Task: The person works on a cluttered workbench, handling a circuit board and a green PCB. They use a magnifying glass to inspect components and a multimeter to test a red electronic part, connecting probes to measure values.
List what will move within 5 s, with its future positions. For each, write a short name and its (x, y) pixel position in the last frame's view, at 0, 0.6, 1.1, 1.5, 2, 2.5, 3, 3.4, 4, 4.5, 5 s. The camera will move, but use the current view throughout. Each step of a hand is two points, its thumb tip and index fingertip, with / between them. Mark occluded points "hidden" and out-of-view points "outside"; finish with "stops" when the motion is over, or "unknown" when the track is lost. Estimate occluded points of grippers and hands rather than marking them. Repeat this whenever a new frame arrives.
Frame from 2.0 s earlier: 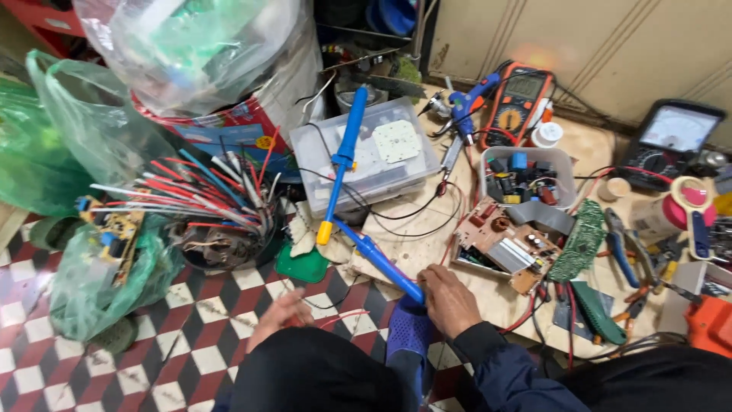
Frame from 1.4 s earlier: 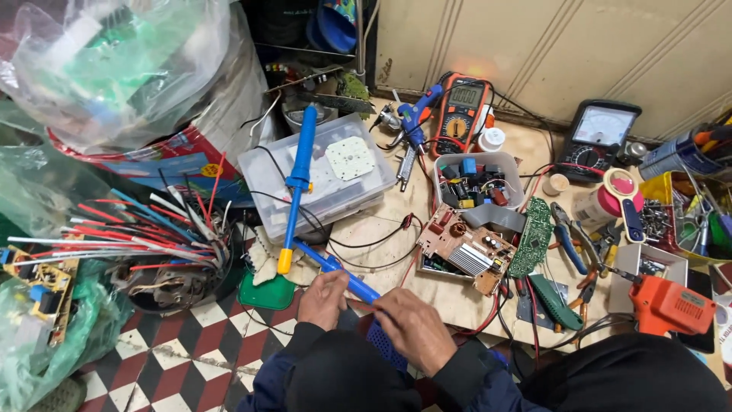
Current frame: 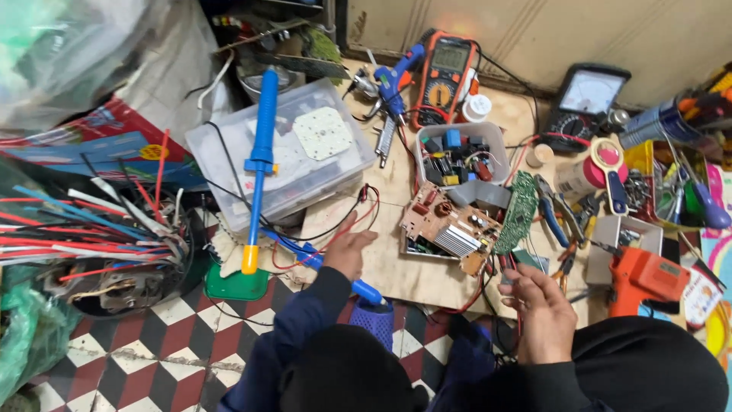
brown circuit board with heatsink: (451, 227) (451, 227) (451, 227) (451, 227) (451, 227) (450, 224) (451, 227) (442, 238) (435, 242) (448, 239) (459, 237)
left hand: (368, 236)/(374, 231) (329, 234)/(345, 236) (328, 264)/(347, 297) (381, 208)/(390, 206) (416, 187)/(408, 197) (417, 183)/(408, 195) (418, 184)/(409, 197) (418, 180)/(416, 190) (423, 186)/(405, 190) (436, 216)/(414, 202) (442, 209)/(437, 212)
right hand: (517, 277)/(514, 267) (457, 304)/(450, 296) (431, 307)/(424, 305) (431, 312)/(423, 312) (429, 315)/(422, 316) (460, 301)/(448, 301) (492, 264)/(485, 255) (494, 272)/(494, 265) (480, 272)/(481, 264) (470, 277)/(477, 277) (485, 268)/(483, 260)

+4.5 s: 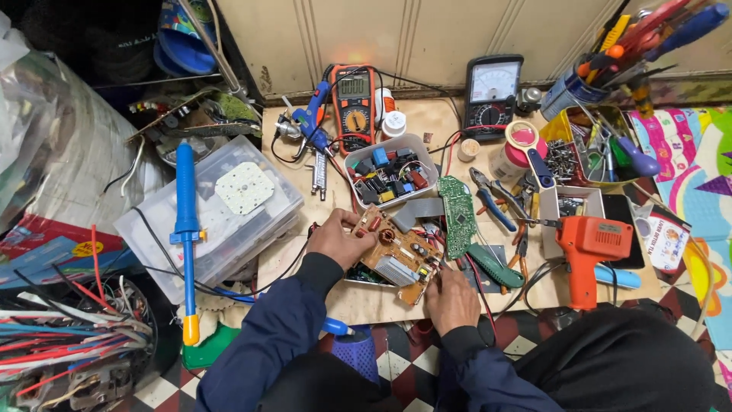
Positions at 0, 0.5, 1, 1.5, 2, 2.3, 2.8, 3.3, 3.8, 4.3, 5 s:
red film capacitor: hidden hidden hidden hidden hidden hidden hidden hidden hidden (249, 205) (205, 187)
brown circuit board with heatsink: (397, 254) (395, 252) (404, 237) (404, 254) (425, 241) stops
green PCB with ribbon cable: (457, 216) (450, 217) (449, 203) (454, 211) (477, 218) stops
red-tipped multimeter probe: hidden hidden hidden hidden hidden (344, 299) (356, 366) (384, 384) (411, 157) (334, 184) (275, 215)
black-tipped multimeter probe: hidden hidden hidden hidden hidden hidden hidden (407, 381) (442, 164) (353, 176) (293, 197)
left hand: (375, 237)/(355, 227) (372, 231)/(372, 234) (382, 203)/(376, 215) (364, 225)/(361, 228) (361, 262)/(351, 243) (319, 265)/(311, 268) (359, 343)/(364, 358) (314, 233)/(321, 267) (309, 239)/(326, 271) (268, 208)/(253, 183) (207, 190)/(226, 172)
right hand: (434, 283)/(442, 281) (439, 273)/(439, 264) (430, 291)/(424, 283) (334, 324)/(325, 327) (384, 283)/(381, 271) (347, 305)/(344, 311) (347, 241)/(319, 234) (384, 320)/(347, 308) (388, 186)/(391, 217) (334, 205)/(326, 179) (285, 213)/(284, 233)

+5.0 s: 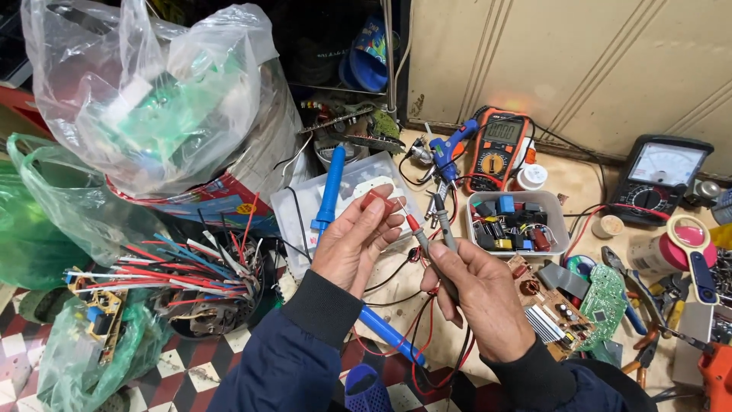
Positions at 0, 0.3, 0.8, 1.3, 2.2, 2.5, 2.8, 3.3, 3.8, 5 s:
red film capacitor: (373, 200) (376, 202) (373, 203) (392, 217) (395, 224) stops
red-tipped multimeter probe: (426, 245) (424, 248) (423, 267) (430, 288) (420, 289) stops
black-tipped multimeter probe: (447, 233) (446, 235) (453, 235) (447, 227) (429, 241) (427, 239) (427, 239) (431, 242) stops
left hand: (378, 205)/(390, 190) (385, 207)/(394, 190) (384, 205)/(389, 194) (405, 223)/(409, 211) (407, 233)/(410, 225) stops
right hand: (436, 246)/(427, 263) (434, 249)/(429, 270) (436, 253)/(424, 248) (454, 232)/(445, 270) (436, 250)/(423, 245) (435, 251)/(426, 239) (434, 251)/(424, 240) (438, 253)/(429, 245) stops

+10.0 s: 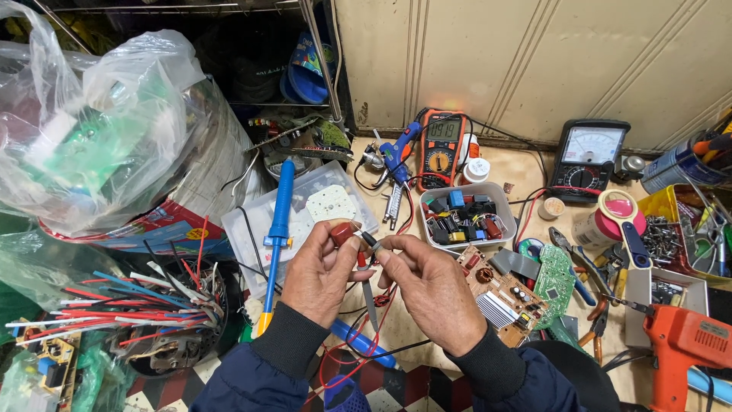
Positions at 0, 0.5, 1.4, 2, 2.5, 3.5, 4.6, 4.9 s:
red film capacitor: (342, 232) (342, 233) (342, 232) (342, 233) (342, 233) (321, 227) hidden hidden
red-tipped multimeter probe: (367, 291) (366, 291) (367, 292) (367, 292) (367, 292) (361, 308) (405, 304) (405, 304)
black-tipped multimeter probe: (376, 246) (376, 247) (376, 247) (377, 248) (378, 247) (367, 288) (393, 327) (393, 327)
left hand: (356, 242)/(358, 233) (356, 243)/(358, 232) (356, 242)/(358, 234) (356, 242)/(357, 234) (355, 242)/(357, 232) (312, 230)/(333, 216) (362, 252)/(369, 243) (389, 243)/(393, 237)
right hand: (382, 255)/(375, 253) (381, 255)/(374, 254) (381, 255)/(373, 253) (381, 255)/(374, 252) (384, 251)/(374, 252) (361, 301)/(363, 261) outside (598, 390)/(592, 383)

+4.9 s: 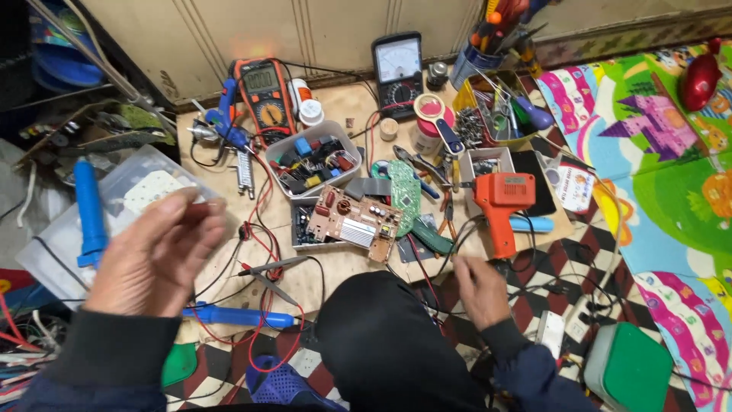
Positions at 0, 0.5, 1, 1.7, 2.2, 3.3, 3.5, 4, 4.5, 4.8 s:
red film capacitor: hidden (247, 185) (245, 177) (238, 181) (199, 193) (212, 203) (208, 200) (212, 199) (208, 210) (220, 214)
orange-handled needle-nose pliers: (447, 214) (448, 202) (451, 209) (469, 125) (265, 211) (255, 223) (256, 225) (258, 227) (271, 215) (261, 217)
left hand: (182, 207)/(194, 200) (221, 162)/(259, 166) (219, 162)/(255, 161) (219, 181)/(243, 165) (208, 203)/(201, 184) (215, 217)/(208, 187) (218, 211)/(215, 190) (222, 211)/(218, 189) (197, 213)/(208, 189) (225, 224)/(222, 190)
right hand: (455, 264)/(453, 261) (444, 214)/(461, 215) (451, 218)/(462, 211) (465, 131)/(453, 104) (268, 235)/(282, 247) (260, 241)/(271, 249) (259, 242)/(273, 253) (262, 244)/(276, 251) (269, 227)/(271, 241) (263, 230)/(273, 257)

